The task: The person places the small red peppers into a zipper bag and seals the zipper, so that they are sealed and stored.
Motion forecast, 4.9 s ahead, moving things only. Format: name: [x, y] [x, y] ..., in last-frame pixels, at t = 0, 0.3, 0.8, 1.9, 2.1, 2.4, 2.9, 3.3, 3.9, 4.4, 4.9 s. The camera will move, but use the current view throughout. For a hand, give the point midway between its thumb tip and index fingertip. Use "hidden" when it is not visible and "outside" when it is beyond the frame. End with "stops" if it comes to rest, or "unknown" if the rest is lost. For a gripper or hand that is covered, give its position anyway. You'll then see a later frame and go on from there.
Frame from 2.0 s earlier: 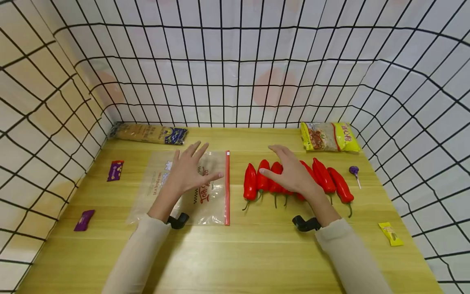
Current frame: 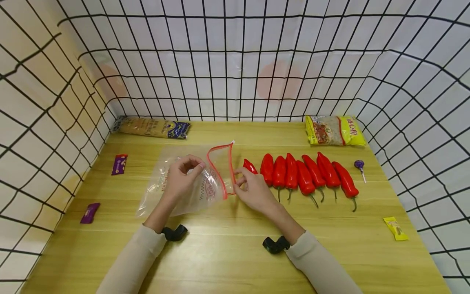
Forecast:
small red pepper: [251, 171] [246, 175] [251, 180] [228, 176] [222, 177] [221, 177] [218, 180] [208, 177] [206, 173] stops
small red pepper: [267, 171] [267, 171] [267, 171] [267, 171] [267, 171] [267, 171] [267, 171] [267, 171] [265, 168] [257, 171] [252, 172]
left hand: [207, 164] [206, 156] [216, 163] [217, 164] [218, 164] [218, 164] [218, 164] [218, 164] [215, 159] stops
right hand: [237, 179] [242, 177] [256, 184] [235, 177] [231, 176] [239, 173] [237, 175] [230, 170] [259, 168] [259, 175] [260, 176]

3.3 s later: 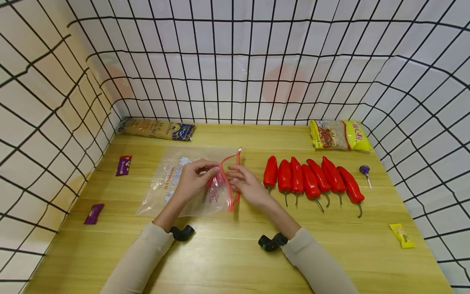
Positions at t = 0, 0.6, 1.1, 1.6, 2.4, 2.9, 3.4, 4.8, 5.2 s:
small red pepper: [270, 172] [270, 171] [263, 175] [257, 175] [229, 183] [224, 191] [222, 190] [213, 188] [213, 188]
small red pepper: [285, 176] [285, 176] [285, 176] [285, 176] [285, 176] [285, 176] [285, 176] [284, 176] [269, 178]
small red pepper: [297, 176] [297, 176] [297, 176] [297, 176] [297, 176] [297, 176] [297, 176] [297, 176] [280, 171]
right hand: [235, 173] [264, 171] [264, 179] [265, 180] [243, 180] [254, 176] [252, 182] [281, 172] [269, 179]

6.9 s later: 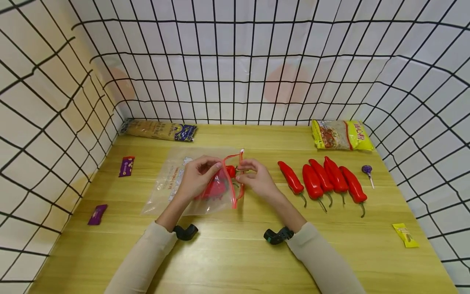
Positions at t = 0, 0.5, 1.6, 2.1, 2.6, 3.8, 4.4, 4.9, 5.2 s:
small red pepper: [292, 178] [292, 178] [292, 178] [283, 177] [274, 171] [234, 190] [235, 189] [229, 191] [222, 192]
right hand: [242, 170] [256, 171] [278, 170] [286, 178] [281, 176] [255, 176] [263, 181] [254, 177] [246, 173]

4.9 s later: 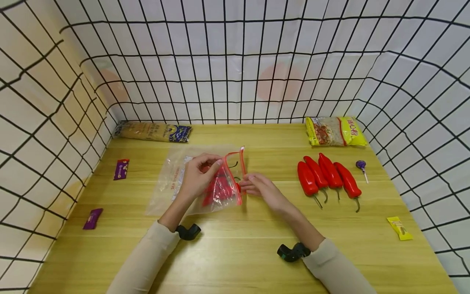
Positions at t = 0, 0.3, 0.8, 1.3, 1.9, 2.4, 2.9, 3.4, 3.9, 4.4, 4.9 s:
small red pepper: [307, 179] [307, 179] [307, 179] [305, 176] [289, 179] [256, 174] [231, 181] [223, 182] [219, 182] [215, 182] hidden
right hand: [249, 176] [241, 172] [280, 170] [303, 177] [292, 185] [273, 175] [248, 175] [253, 172] [254, 175] [247, 172] [308, 161]

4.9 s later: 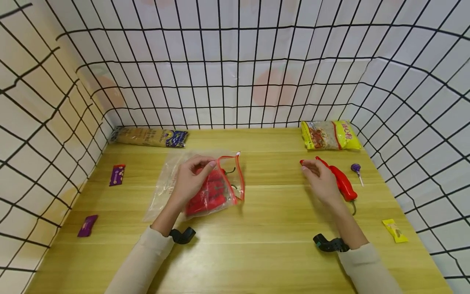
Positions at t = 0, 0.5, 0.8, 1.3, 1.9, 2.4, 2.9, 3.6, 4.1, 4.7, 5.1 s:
small red pepper: [310, 169] [306, 173] [301, 176] [281, 171] [239, 173] [220, 172] [218, 172] hidden hidden hidden hidden
small red pepper: [324, 166] [324, 166] [324, 166] [324, 166] [324, 166] [324, 166] [324, 166] [323, 172] [314, 176] [254, 178] [235, 174]
right hand: [303, 164] [305, 173] [302, 180] [288, 178] [252, 174] [239, 169] [262, 170] [321, 174] [316, 181] [269, 180] [249, 171]

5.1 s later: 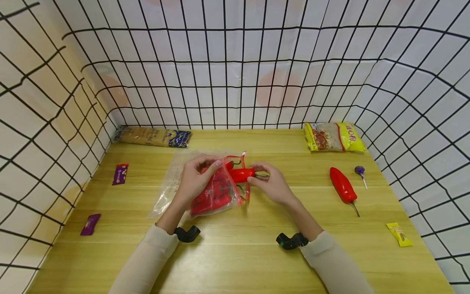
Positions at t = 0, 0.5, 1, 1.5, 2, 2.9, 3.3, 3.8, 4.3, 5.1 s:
small red pepper: [238, 175] [224, 175] [224, 177] hidden hidden hidden hidden hidden hidden hidden
small red pepper: [343, 185] [343, 185] [343, 185] [343, 185] [343, 185] [345, 184] [313, 174] [254, 171] [233, 166] [222, 168]
right hand: [252, 172] [242, 172] [258, 175] [243, 171] [297, 172] [345, 186] [322, 180] [271, 173] [245, 164] [255, 170]

